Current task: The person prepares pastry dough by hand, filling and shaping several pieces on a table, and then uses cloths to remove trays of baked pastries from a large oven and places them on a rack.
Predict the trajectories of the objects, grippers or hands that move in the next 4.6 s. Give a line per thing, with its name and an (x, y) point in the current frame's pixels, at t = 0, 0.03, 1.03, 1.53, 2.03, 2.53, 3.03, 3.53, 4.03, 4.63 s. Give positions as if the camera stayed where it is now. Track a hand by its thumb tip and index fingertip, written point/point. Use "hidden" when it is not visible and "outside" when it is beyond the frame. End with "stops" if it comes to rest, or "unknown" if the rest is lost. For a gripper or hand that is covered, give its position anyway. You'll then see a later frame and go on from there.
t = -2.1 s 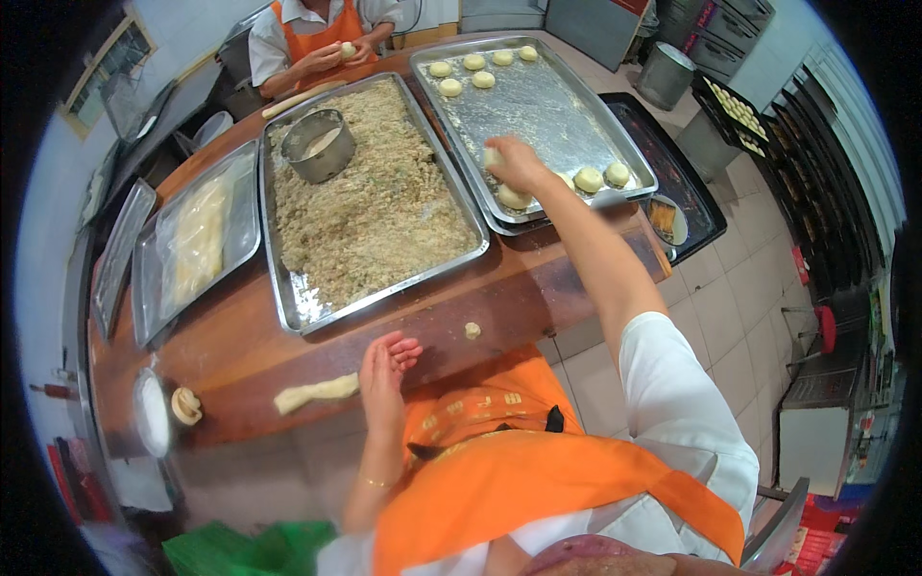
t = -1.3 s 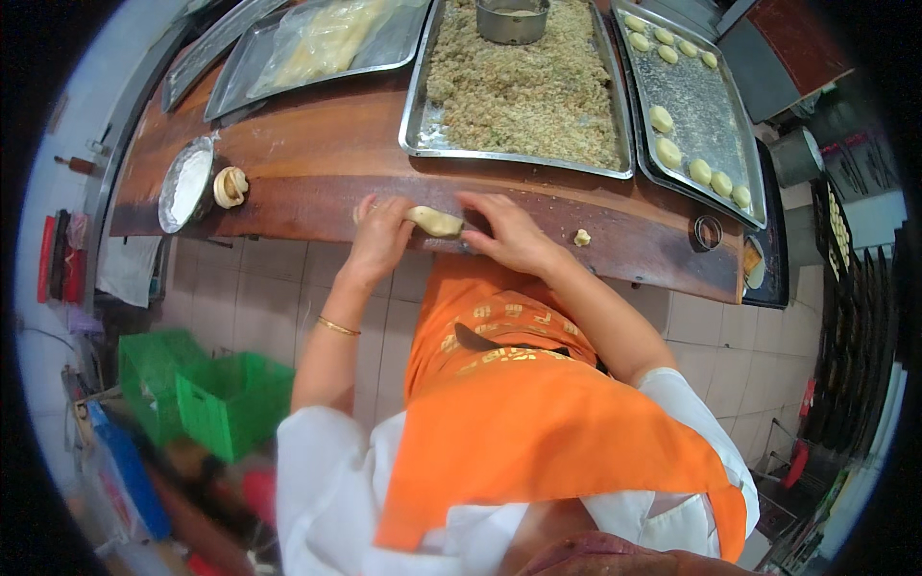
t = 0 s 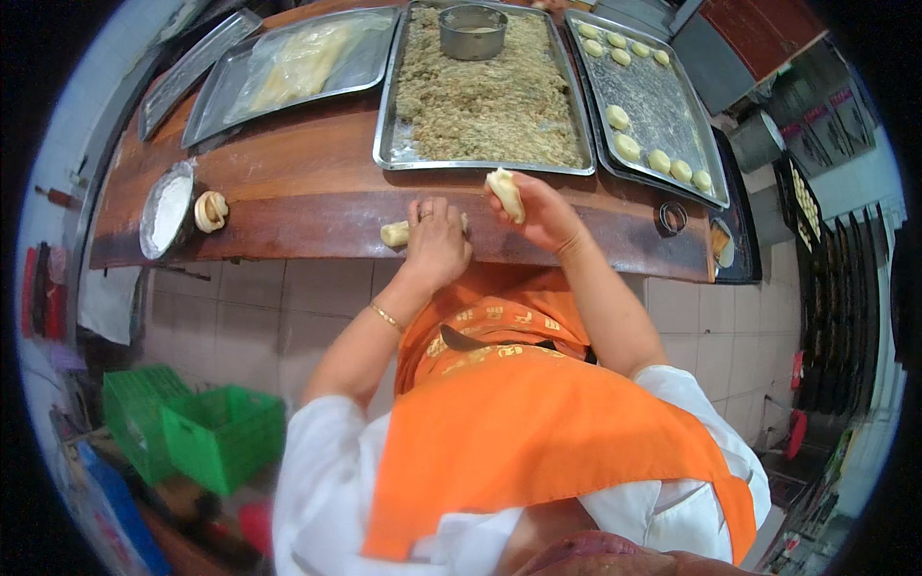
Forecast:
rolled strip of dough: (411, 232) (409, 232) (425, 229) (424, 226) (424, 226) (416, 232) (427, 229) stops
dough piece for a filled bun: (506, 194) (508, 191) (519, 237) (508, 236) (505, 235) (502, 234) (500, 234) (511, 243) hidden hidden
left hand: (452, 232)/(454, 216) (451, 233)/(455, 212) (510, 231)/(513, 224) (439, 237)/(445, 215) (444, 231)/(449, 215) (451, 230)/(450, 224) (476, 221)/(484, 200) (548, 216)/(561, 185) (547, 224)/(557, 184) (556, 235)/(559, 197)
right hand: (510, 187)/(487, 184) (518, 180)/(493, 174) (529, 215)/(529, 201) (555, 230)/(549, 225) (455, 230)/(455, 209) (463, 219)/(462, 216) (505, 231)/(508, 225) (586, 215)/(581, 207) (575, 226)/(570, 221) (539, 155)/(546, 150)

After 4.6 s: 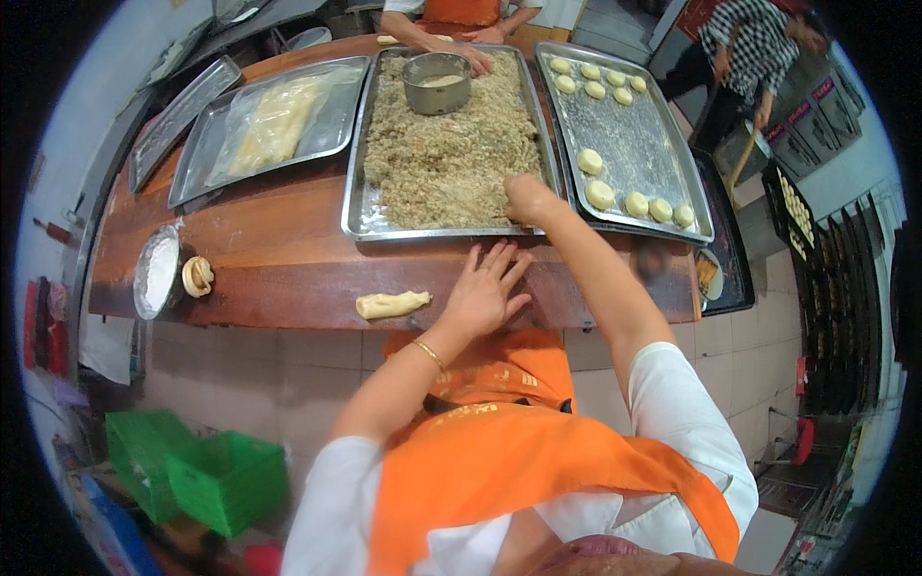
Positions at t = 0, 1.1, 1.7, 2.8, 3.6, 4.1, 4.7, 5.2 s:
dough piece for a filled bun: hidden hidden hidden (466, 271) (459, 195) (452, 199) (439, 185) (455, 204)
left hand: (525, 295)/(526, 255) (527, 293)/(524, 257) (520, 294)/(521, 257) (461, 258)/(456, 255) (441, 173)/(453, 173) (437, 165)/(453, 165) (427, 176)/(438, 173) (433, 162)/(461, 161)
right hand: (509, 209)/(516, 202) (498, 152)/(495, 155) (499, 154)/(502, 174) (540, 137)/(523, 160) (498, 136)/(489, 147) (456, 186)/(453, 170) (443, 198)/(444, 188) (463, 184)/(468, 175)

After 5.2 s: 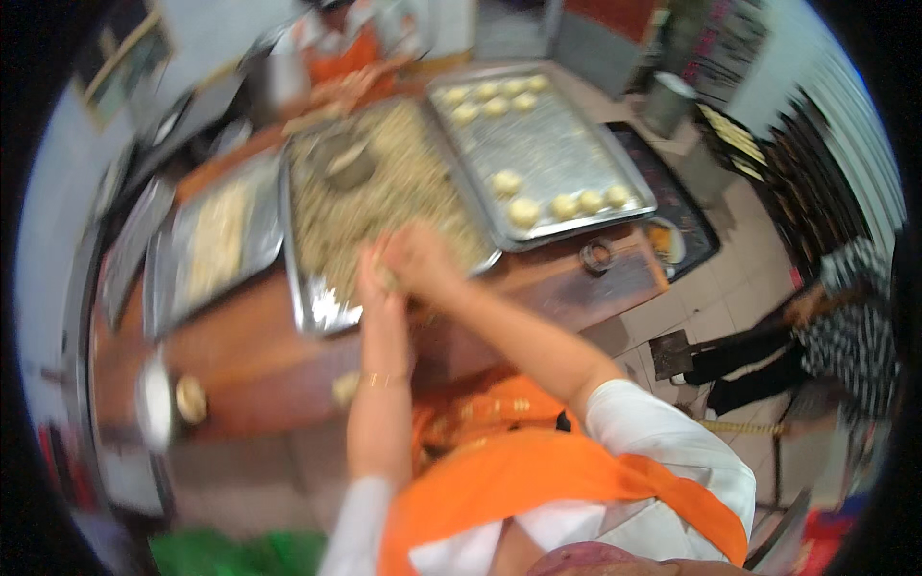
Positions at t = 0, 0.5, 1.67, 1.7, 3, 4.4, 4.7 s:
dough piece for a filled bun: (389, 276) (383, 267) (395, 280) (397, 289) (411, 311) (419, 316) (428, 318)
left hand: (360, 243)/(385, 233) (337, 245)/(357, 252) (375, 265)/(388, 257) (376, 267)/(389, 259) (376, 290)/(408, 282) (401, 300)/(427, 292) (398, 303)/(433, 296)
right hand: (388, 257)/(390, 247) (370, 243)/(359, 219) (394, 288)/(374, 257) (394, 288)/(375, 256) (383, 332)/(369, 302) (407, 292)/(372, 290) (424, 271)/(384, 298)

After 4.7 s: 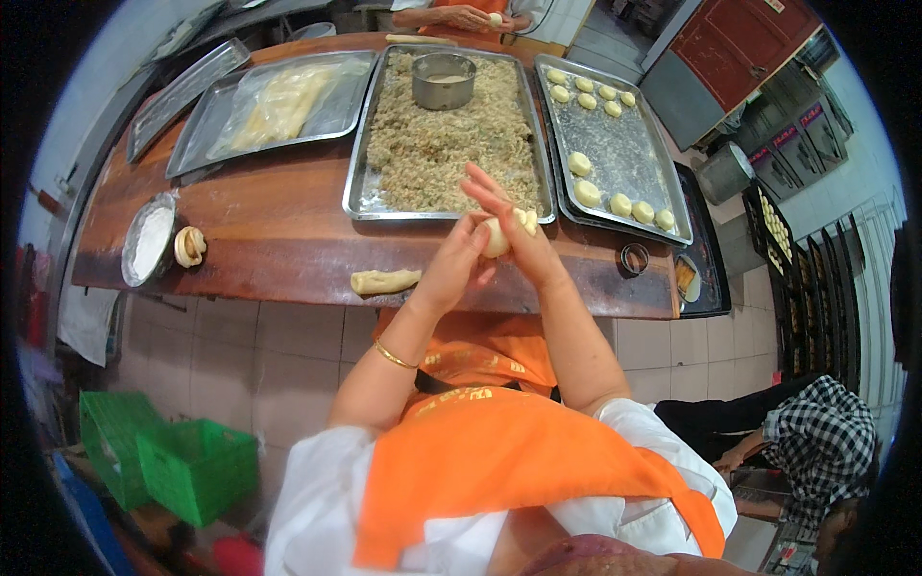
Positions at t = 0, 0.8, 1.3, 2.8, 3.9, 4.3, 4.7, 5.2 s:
dough piece for a filled bun: (494, 238) (492, 237) (477, 235) (476, 242) (463, 282) (458, 286) (453, 291) (457, 272)
small dough scrap: (527, 220) (533, 220) (517, 218) (506, 230) (520, 280) stops
left hand: (475, 213)/(502, 224) (480, 224)/(494, 228) (483, 223)/(493, 225) (458, 219)/(481, 232) (472, 262)/(469, 251) (497, 255)/(496, 230) (493, 256)/(493, 231) (469, 276)/(453, 249)
right hand: (517, 193)/(461, 205) (525, 193)/(463, 208) (499, 193)/(466, 199) (497, 237)/(496, 229) (533, 272)/(535, 251) (544, 272)/(545, 258) (547, 273)/(545, 265) (495, 286)/(496, 262)

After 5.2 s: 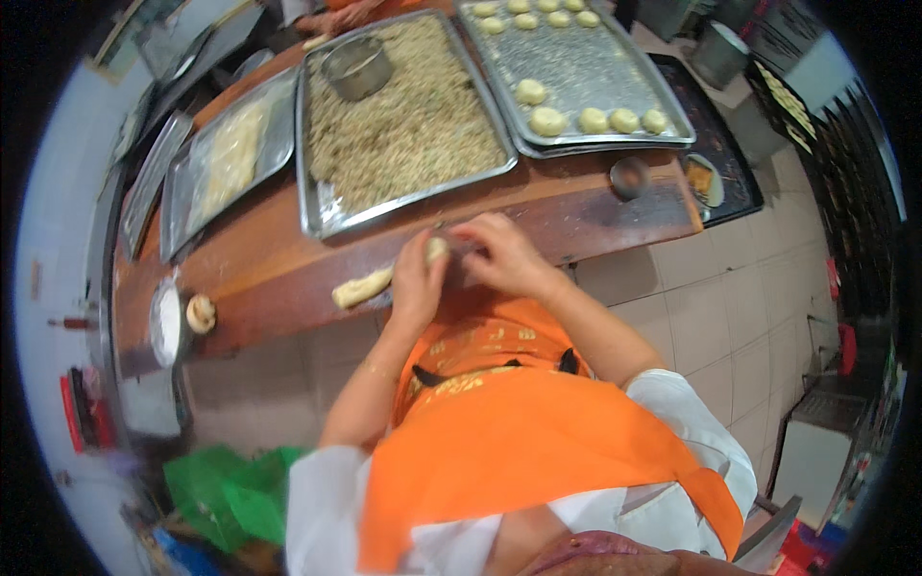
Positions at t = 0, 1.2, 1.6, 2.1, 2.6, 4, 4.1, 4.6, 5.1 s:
rolled strip of dough: (363, 288) (373, 289) (371, 278) (376, 264) (379, 262) (388, 268) (388, 269) (400, 267) (368, 271)
dough piece for a filled bun: (436, 251) (563, 93) stops
left hand: (443, 254)/(423, 230) (364, 306)/(352, 289) (379, 281)/(366, 260) (380, 244)/(384, 243) (331, 246)/(377, 219) (420, 262)/(416, 246) (421, 258)/(416, 249) (423, 263)/(413, 251) (416, 269)/(416, 256)
right hand: (471, 258)/(462, 233) (526, 138)/(523, 137) (385, 282)/(364, 258) (401, 275)/(402, 273) (396, 272)/(400, 280) (437, 263)/(439, 247) (437, 265)/(441, 254) (506, 253)/(496, 238) (431, 269)/(427, 263)

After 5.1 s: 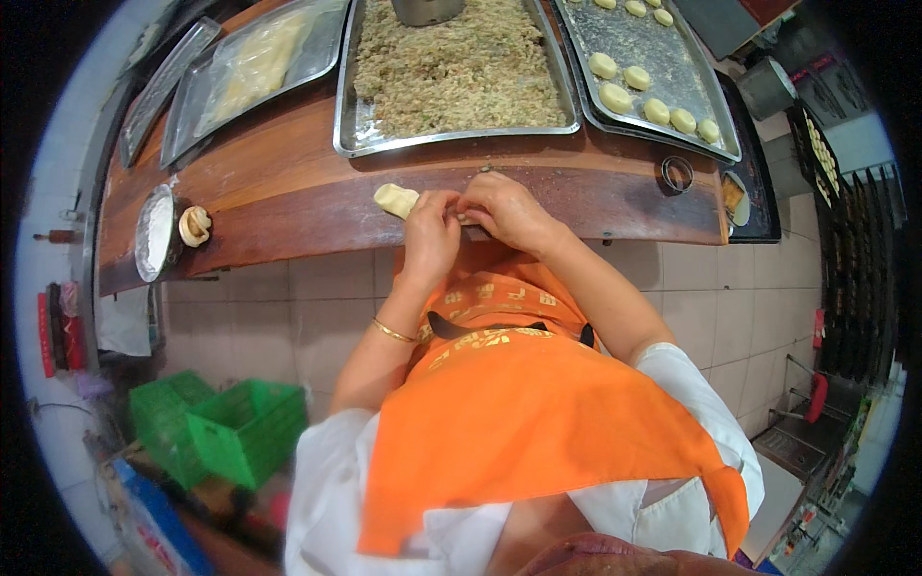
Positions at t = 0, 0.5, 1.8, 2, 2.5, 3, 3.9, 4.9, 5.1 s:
rolled strip of dough: (403, 202) (397, 201) (456, 199) (458, 201) (441, 204) (407, 203) stops
flat dough piece: hidden (494, 222) (472, 221) (468, 221) (470, 211) (478, 215) hidden hidden hidden
left hand: (453, 211)/(455, 197) (517, 188)/(527, 153) (445, 202)/(448, 191) (453, 208)/(453, 189) (433, 204)/(435, 196) (464, 173)/(478, 155) (524, 194)/(529, 154) (527, 190)/(521, 167) (531, 191)/(527, 164)
right hand: (470, 214)/(467, 207) (535, 184)/(531, 171) (455, 210)/(456, 184) (461, 207)/(464, 191) (486, 197)/(475, 195) (484, 211)/(477, 184) (558, 178)/(550, 170) (486, 98)/(496, 96) (509, 63)/(503, 73)

